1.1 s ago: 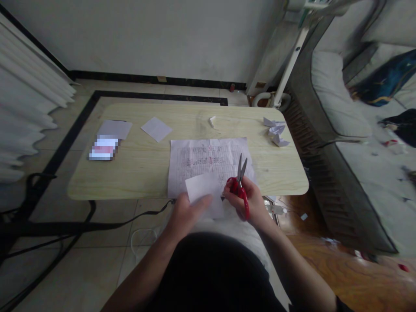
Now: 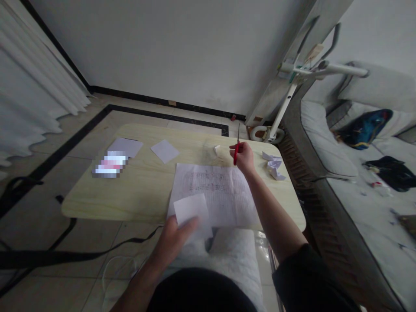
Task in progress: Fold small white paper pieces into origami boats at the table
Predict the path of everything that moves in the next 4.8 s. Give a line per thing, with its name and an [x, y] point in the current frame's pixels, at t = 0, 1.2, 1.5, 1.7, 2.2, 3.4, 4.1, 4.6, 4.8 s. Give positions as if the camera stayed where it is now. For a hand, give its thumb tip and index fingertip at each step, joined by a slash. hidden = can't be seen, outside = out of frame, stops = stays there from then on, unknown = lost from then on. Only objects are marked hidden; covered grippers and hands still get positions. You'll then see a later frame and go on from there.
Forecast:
red-handled scissors: [237, 146] [250, 209] [245, 216] [241, 220] [235, 232] [235, 233] [235, 235] [239, 233] [240, 233]
small white paper square: [193, 217] [213, 233] [214, 241] stops
left hand: [199, 216]/[196, 215] [185, 212]/[204, 213] [218, 235]/[218, 222] [215, 229]/[215, 231] [213, 231]/[215, 227] stops
right hand: [230, 151]/[235, 148] [232, 222]/[237, 219] [232, 230]/[238, 224] [235, 237]/[239, 227] [238, 243]/[237, 232] [239, 245]/[238, 235] [240, 246]/[239, 240] [240, 246]/[243, 239] [242, 249]/[244, 235]

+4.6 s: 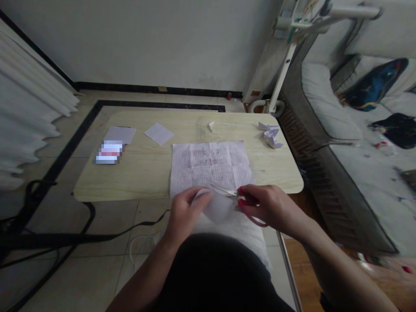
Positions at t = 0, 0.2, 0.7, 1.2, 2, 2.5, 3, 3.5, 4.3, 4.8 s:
red-handled scissors: [237, 196] [238, 195] [233, 196] [235, 197] [241, 202] [243, 203] [243, 203] [243, 204] [247, 197] [242, 201]
right hand: [239, 206]/[241, 200] [241, 207]/[242, 197] [237, 206]/[237, 195] [239, 208]/[238, 198] [245, 212]/[245, 205] [247, 212]/[247, 207] [248, 214]/[248, 210] [247, 212]/[248, 211] [245, 215]/[246, 199] [245, 210]/[245, 201]

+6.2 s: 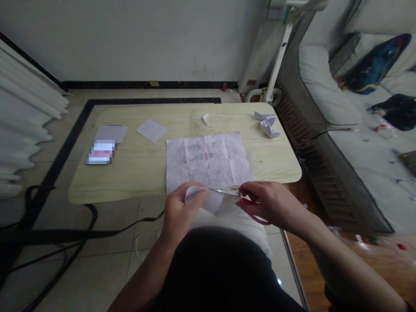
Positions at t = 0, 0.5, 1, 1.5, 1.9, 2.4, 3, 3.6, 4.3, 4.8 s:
red-handled scissors: [238, 194] [238, 195] [238, 196] [239, 198] [244, 187] [239, 181] [234, 190] [234, 191] stops
right hand: [241, 201]/[242, 196] [241, 202]/[245, 200] [242, 202]/[248, 203] [244, 202]/[249, 205] [241, 192]/[252, 196] [237, 198]/[241, 184] [238, 196]/[238, 189] [239, 198]/[238, 192] [238, 198]/[239, 194] [238, 199]/[240, 196]

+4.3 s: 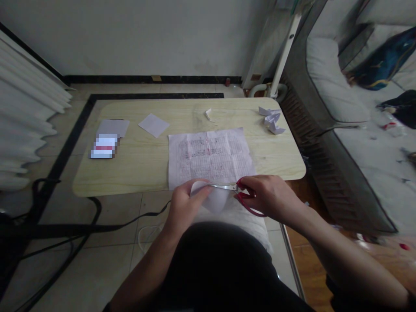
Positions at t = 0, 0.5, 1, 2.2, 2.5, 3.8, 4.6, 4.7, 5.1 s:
red-handled scissors: [237, 188] [237, 189] [237, 192] [245, 172] [247, 173] [243, 175] [247, 181] [243, 179] [242, 177]
small white paper square: [211, 194] [211, 195] [212, 198] [210, 193] [211, 194] [209, 187] [206, 187] [205, 187] [203, 183]
right hand: [240, 194]/[241, 190] [240, 195]/[242, 192] [238, 198]/[244, 199] [237, 184]/[247, 180] [232, 182]/[238, 179] [226, 184]/[231, 181] [230, 187]/[235, 186] [227, 187]/[232, 184] [228, 185]/[233, 183]

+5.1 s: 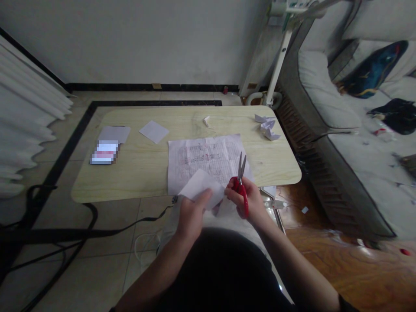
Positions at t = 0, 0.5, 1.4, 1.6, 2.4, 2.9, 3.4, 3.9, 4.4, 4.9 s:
red-handled scissors: [240, 182] [228, 204] [226, 208] [226, 208] [228, 211] [227, 210] [227, 210] [225, 213] stops
small white paper square: [202, 188] [195, 184] [198, 180] stops
left hand: [212, 189]/[208, 184] [207, 184]/[203, 184] [210, 186]/[205, 184] [210, 185]/[205, 182] [209, 185]/[205, 181] [209, 185]/[205, 182] [208, 185]/[205, 182] [208, 184]/[204, 184] stops
right hand: [226, 190]/[231, 188] [220, 213]/[224, 204] [216, 215]/[222, 218] [216, 216]/[222, 220] [217, 217]/[223, 220] [216, 215]/[223, 221] [217, 214]/[221, 223] stops

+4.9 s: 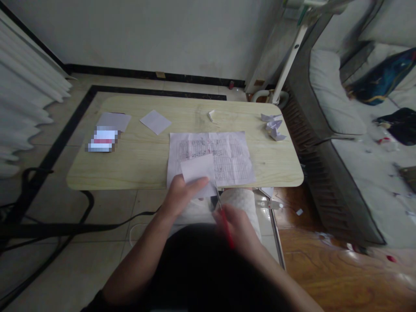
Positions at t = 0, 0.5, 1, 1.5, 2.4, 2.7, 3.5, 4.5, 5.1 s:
small white paper square: [199, 175] [199, 175] [199, 175] [198, 174] [198, 173] [199, 176] [205, 183] [204, 184] [203, 185]
left hand: [209, 179]/[205, 174] [208, 178]/[206, 173] [208, 178]/[206, 176] [208, 178]/[205, 175] [208, 178]/[204, 173] [209, 180]/[206, 175] [214, 187]/[211, 182] [212, 188]/[208, 185] [211, 189]/[208, 187]
right hand: [213, 213]/[218, 223] [211, 212]/[217, 221] [211, 210]/[216, 220] [212, 211]/[217, 220] [216, 221]/[220, 221] [215, 220]/[219, 222] [215, 208]/[219, 215] [214, 207]/[217, 212] [214, 209]/[216, 211]

